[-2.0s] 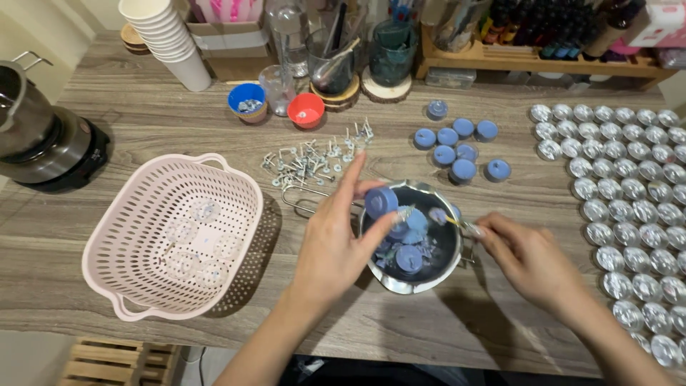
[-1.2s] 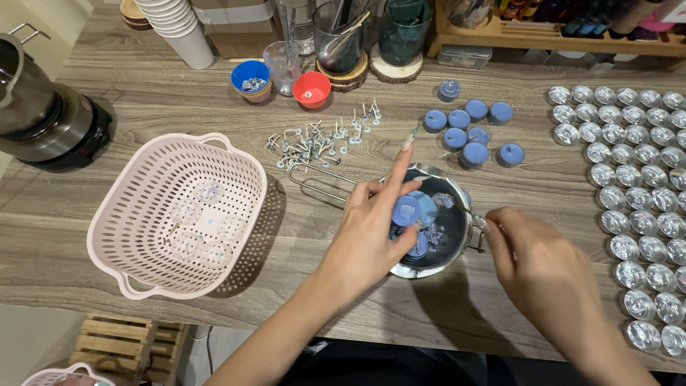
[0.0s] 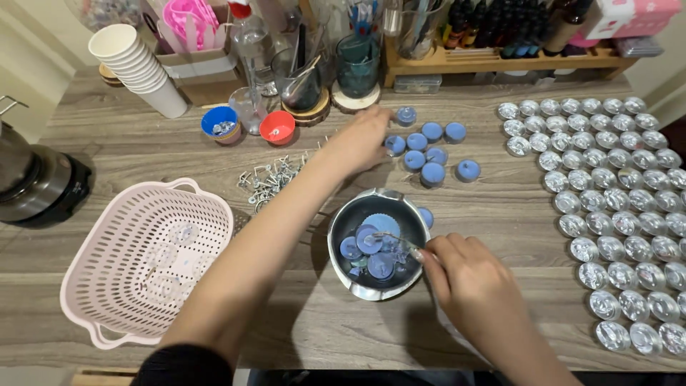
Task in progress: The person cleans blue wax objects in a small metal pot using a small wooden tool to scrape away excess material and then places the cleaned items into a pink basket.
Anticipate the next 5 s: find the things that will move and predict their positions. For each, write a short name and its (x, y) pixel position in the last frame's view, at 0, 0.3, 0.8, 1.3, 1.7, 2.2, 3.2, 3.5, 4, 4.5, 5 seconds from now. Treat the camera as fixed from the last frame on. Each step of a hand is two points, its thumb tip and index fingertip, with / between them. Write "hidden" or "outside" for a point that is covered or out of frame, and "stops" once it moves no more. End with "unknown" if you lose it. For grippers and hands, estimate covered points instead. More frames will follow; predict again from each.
small metal scraping tool: (407, 247) (409, 246) (406, 249) (417, 242) (396, 235) (398, 246) (402, 256) (409, 263) (401, 256) (404, 249) (412, 237)
blue tealight in clear cup: (394, 145) (389, 151) (378, 166) (357, 171) (361, 214) (366, 219) (385, 228) (381, 243) (378, 241) (375, 239) (381, 229)
left hand: (384, 150)/(390, 116) (384, 160)/(389, 132) (382, 177)/(377, 139) (367, 165)/(377, 161) (340, 202)/(367, 195) (359, 215)/(376, 200) (382, 216)/(398, 211) (375, 225)/(380, 214) (375, 215)/(372, 215) (376, 209)/(377, 225) (387, 205)/(386, 234)
right hand: (422, 257)/(431, 254) (425, 260)/(435, 258) (421, 260)/(430, 257) (427, 261)/(426, 258) (401, 264)/(408, 248) (401, 276)/(413, 270) (405, 267)/(407, 263) (418, 281)/(414, 280) (411, 276)/(415, 257) (436, 278)/(419, 244) (450, 269)/(432, 237)

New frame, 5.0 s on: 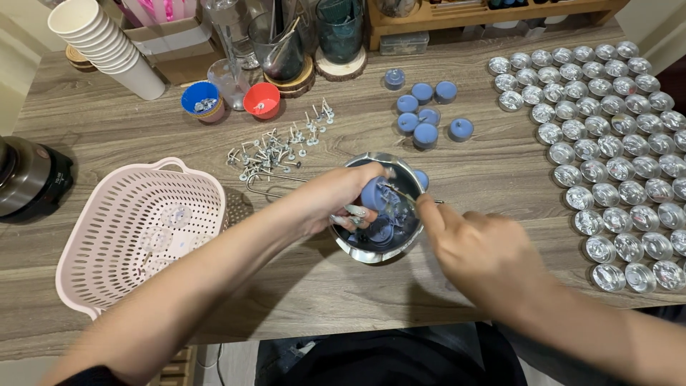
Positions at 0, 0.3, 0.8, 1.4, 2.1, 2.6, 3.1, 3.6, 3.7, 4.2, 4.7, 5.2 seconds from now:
small metal scraping tool: (408, 199) (406, 198) (397, 219) (389, 217) (404, 216) (403, 215) (400, 216) (395, 220) (396, 221) (396, 210) (399, 212) (406, 220)
left hand: (382, 169)/(381, 199) (369, 159)/(383, 186) (348, 168)/(370, 190) (347, 171)/(368, 190) (362, 156)/(388, 184) (357, 167)/(386, 169) (357, 169)/(385, 175) (358, 174)/(381, 184) (361, 174)/(383, 188) (357, 171)/(382, 183) (363, 172)/(367, 187) (354, 164)/(389, 190)
right hand: (448, 229)/(429, 198) (421, 223)/(426, 206) (401, 226)/(410, 237) (394, 227)/(401, 250) (409, 223)/(414, 233) (408, 222)/(416, 224) (408, 228)/(418, 235) (406, 234)/(411, 234) (406, 231)/(411, 235) (401, 214)/(401, 221) (434, 242)/(424, 218) (415, 225)/(415, 234)

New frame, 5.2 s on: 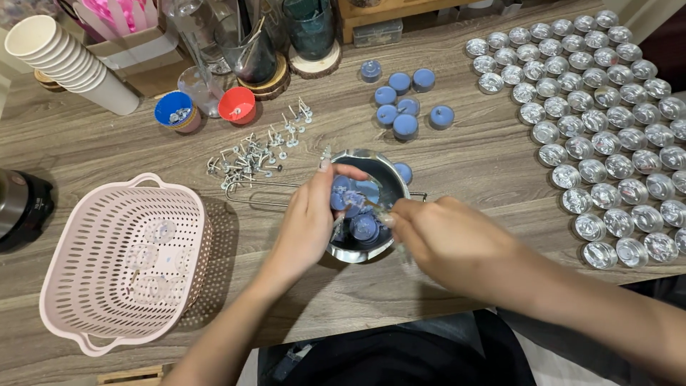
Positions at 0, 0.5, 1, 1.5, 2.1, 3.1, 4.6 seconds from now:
small metal scraping tool: (379, 212) (370, 217) (367, 200) (369, 211) (382, 205) (363, 202) (375, 209)
blue tealight in clear cup: (343, 195) (348, 202) (347, 195) (347, 212) (355, 201) (341, 208) (338, 196)
left hand: (321, 161)/(362, 184) (331, 169)/(361, 198) (338, 159)/(366, 182) (352, 181)/(359, 213) (351, 177)/(358, 189) (341, 178)/(340, 220) (314, 170)/(347, 193)
right hand: (387, 217)/(390, 226) (376, 226)/(383, 227) (370, 208)/(375, 203) (418, 231)/(393, 211) (384, 216)/(396, 227) (410, 222)/(392, 201) (380, 222)/(392, 232)

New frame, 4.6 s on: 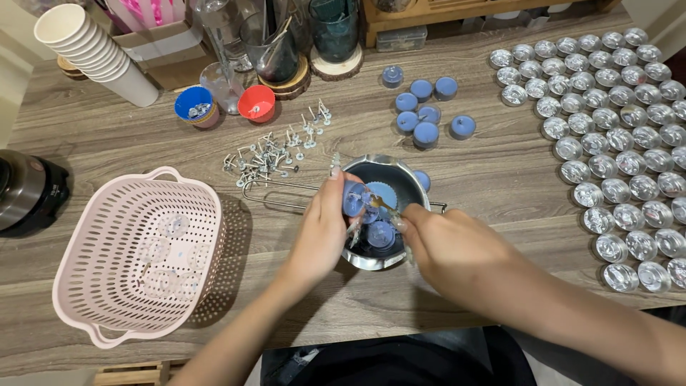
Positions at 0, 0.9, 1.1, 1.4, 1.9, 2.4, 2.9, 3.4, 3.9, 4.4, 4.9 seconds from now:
small metal scraping tool: (392, 213) (380, 221) (381, 221) (383, 219) (378, 210) (378, 204) (391, 206) (376, 216) (379, 214) (384, 206) (385, 203)
blue tealight in clear cup: (355, 198) (358, 210) (359, 211) (365, 210) (358, 202) (355, 200) (338, 190) (359, 201) (362, 203) (362, 202) (363, 195)
left hand: (333, 171)/(363, 196) (336, 182)/(355, 215) (341, 180)/(361, 217) (350, 180)/(362, 227) (344, 168)/(357, 194) (348, 174)/(366, 209) (320, 155)/(353, 199) (338, 172)/(358, 198) (346, 176)/(361, 203) (356, 174)/(365, 213) (348, 162)/(359, 187)
right hand: (398, 228)/(409, 238) (384, 233)/(401, 247) (387, 233)/(398, 244) (388, 231)/(402, 247) (413, 236)/(399, 209) (415, 233)/(408, 219) (404, 221)/(413, 233) (379, 214)/(389, 252) (391, 228)/(395, 223) (419, 237)/(409, 221) (391, 206)/(397, 225)

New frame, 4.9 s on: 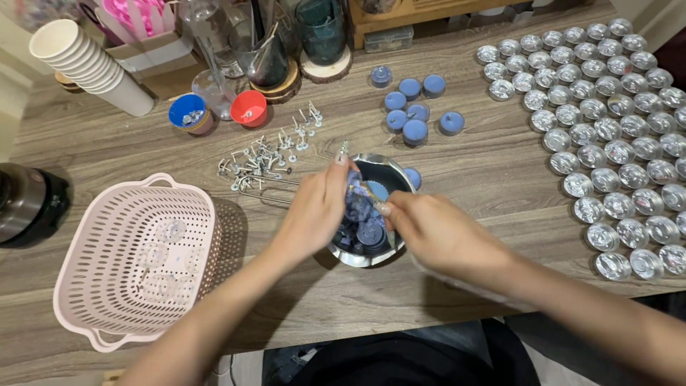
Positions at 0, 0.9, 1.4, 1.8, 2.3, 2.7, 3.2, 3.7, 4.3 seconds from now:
small metal scraping tool: (376, 200) (365, 207) (367, 199) (369, 183) (381, 193) (373, 196) (364, 199) stops
blue tealight in clear cup: (355, 193) (348, 199) (349, 200) (351, 189) (342, 180) (346, 184) (345, 188) (350, 195) (349, 187)
left hand: (339, 161)/(351, 186) (336, 172)/(355, 204) (349, 172)/(348, 211) (350, 163)/(348, 203) (318, 156)/(352, 175) (321, 156)/(357, 175) (321, 163)/(354, 188) (333, 162)/(363, 194) (333, 157)/(358, 166)
right hand: (382, 204)/(389, 222) (375, 219)/(375, 212) (410, 222)/(394, 205) (410, 208)/(401, 195) (380, 200)/(392, 202) (379, 205)/(393, 219) (373, 211)/(388, 232) (372, 215)/(383, 231) (373, 208)/(380, 203)

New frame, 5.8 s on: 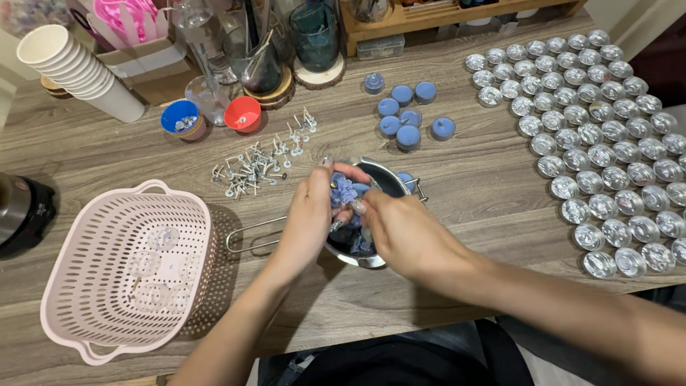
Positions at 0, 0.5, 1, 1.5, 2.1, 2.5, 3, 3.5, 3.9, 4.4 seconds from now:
small metal scraping tool: (359, 202) (361, 194) (374, 194) (366, 201) (354, 210) (348, 204) (355, 203) (366, 196) (358, 201) (353, 210)
blue tealight in clear cup: (342, 191) (347, 199) (327, 191) (342, 197) (332, 209) (329, 210) (337, 208) (324, 195) (317, 208) (320, 210)
left hand: (324, 167)/(364, 184) (339, 174)/(373, 195) (317, 164)/(351, 183) (327, 164)/(356, 195) (312, 173)/(342, 202) (314, 166)/(342, 195) (328, 161)/(339, 204) (336, 155)/(309, 211) (314, 160)/(322, 226) (320, 164)/(315, 225)
right hand: (363, 205)/(366, 217) (398, 223)/(381, 192) (387, 209)/(380, 194) (375, 214)/(384, 210) (362, 220)/(365, 228) (365, 216)/(360, 207) (372, 215)/(367, 208) (395, 202)/(377, 184) (401, 213)/(375, 188) (396, 225)/(364, 192)

